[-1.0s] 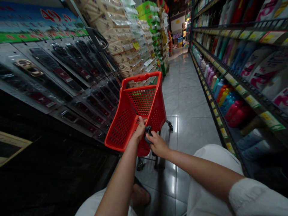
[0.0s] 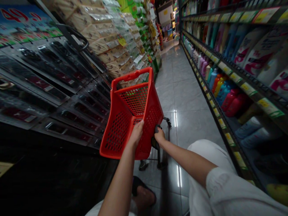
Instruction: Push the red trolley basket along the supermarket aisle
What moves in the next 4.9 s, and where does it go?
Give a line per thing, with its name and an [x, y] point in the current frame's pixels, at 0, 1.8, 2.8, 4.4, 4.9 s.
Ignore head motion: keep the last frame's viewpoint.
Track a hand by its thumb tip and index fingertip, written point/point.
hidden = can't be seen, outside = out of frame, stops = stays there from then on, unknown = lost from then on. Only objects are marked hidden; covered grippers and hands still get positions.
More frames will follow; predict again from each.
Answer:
grey and yellow cleaning cloth: hidden [152, 130] [155, 132] [153, 138] [157, 139]
left hand: [145, 120]/[149, 122] [144, 112]/[147, 118] [145, 118]/[148, 125] stops

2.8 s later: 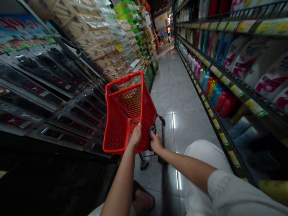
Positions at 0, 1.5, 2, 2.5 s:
grey and yellow cleaning cloth: [153, 134] [151, 141] [154, 142] [151, 125]
right hand: [152, 142]/[149, 130] [152, 147]/[147, 134] [156, 148]/[151, 136] [149, 129]/[148, 121]

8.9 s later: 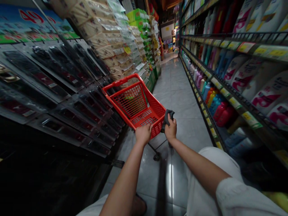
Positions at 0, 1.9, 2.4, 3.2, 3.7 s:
grey and yellow cleaning cloth: [168, 119] [165, 126] [166, 120] [158, 133] [156, 124]
left hand: [153, 126]/[150, 129] [150, 123]/[149, 127] [150, 124]/[148, 127] [154, 119]/[151, 123] [151, 116]/[151, 121]
right hand: [166, 126]/[165, 114] [164, 125]/[164, 117] [165, 125]/[165, 116] [158, 135]/[159, 126] [154, 132]/[153, 120]

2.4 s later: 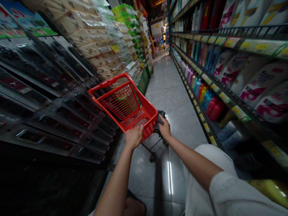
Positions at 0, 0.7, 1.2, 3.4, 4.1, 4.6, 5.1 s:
red shopping trolley: [127, 108] [129, 107] [128, 107] hidden [123, 111] stops
grey and yellow cleaning cloth: [160, 121] [153, 134] [150, 125] [149, 128] [148, 121] [141, 137] [144, 139]
left hand: [143, 126]/[142, 130] [147, 121]/[145, 125] [144, 118]/[145, 123] unknown
right hand: [160, 126]/[158, 116] [153, 136]/[153, 127] [148, 134]/[147, 122] [148, 135]/[147, 122] [152, 131]/[142, 122] [144, 143]/[137, 142] [144, 145]/[142, 145]

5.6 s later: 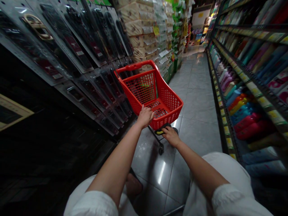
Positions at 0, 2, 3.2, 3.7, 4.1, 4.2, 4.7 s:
red shopping trolley: [151, 97] [149, 96] [139, 114] [143, 132] [148, 140] [152, 142] [153, 146]
grey and yellow cleaning cloth: [163, 129] [169, 122] [175, 124] [168, 128] [171, 118] [174, 114] [176, 125]
left hand: [154, 113]/[154, 118] [153, 116]/[152, 120] [140, 141]/[143, 145] [126, 146]/[121, 135] [132, 161]/[129, 153] [139, 163]/[135, 150] [133, 120]/[121, 112]
right hand: [162, 135]/[161, 136] [174, 117]/[176, 109] [184, 134]/[172, 127] [176, 139]/[162, 136] [177, 126]/[167, 125] [179, 120]/[169, 119] [185, 134]/[173, 134]

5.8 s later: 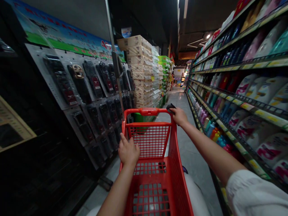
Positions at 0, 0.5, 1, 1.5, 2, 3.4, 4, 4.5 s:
red shopping trolley: [152, 163] [153, 163] [155, 166] [153, 165] [154, 165] [154, 171] stops
grey and yellow cleaning cloth: [171, 109] [154, 109] [150, 112] [149, 113] [137, 116] [163, 125] [157, 127] [172, 120]
left hand: [136, 144]/[132, 139] [137, 149]/[135, 145] [137, 152]/[134, 147] [139, 152]/[137, 147] [140, 154]/[137, 148] [136, 154]/[133, 148] [135, 153]/[131, 141] [133, 153]/[132, 147]
right hand: [173, 115]/[170, 109] [156, 110]/[155, 109] [153, 116]/[148, 112] [141, 114]/[140, 113] [129, 121]/[123, 118] [161, 128]/[156, 125] [152, 129]/[148, 126] [173, 124]/[168, 122]

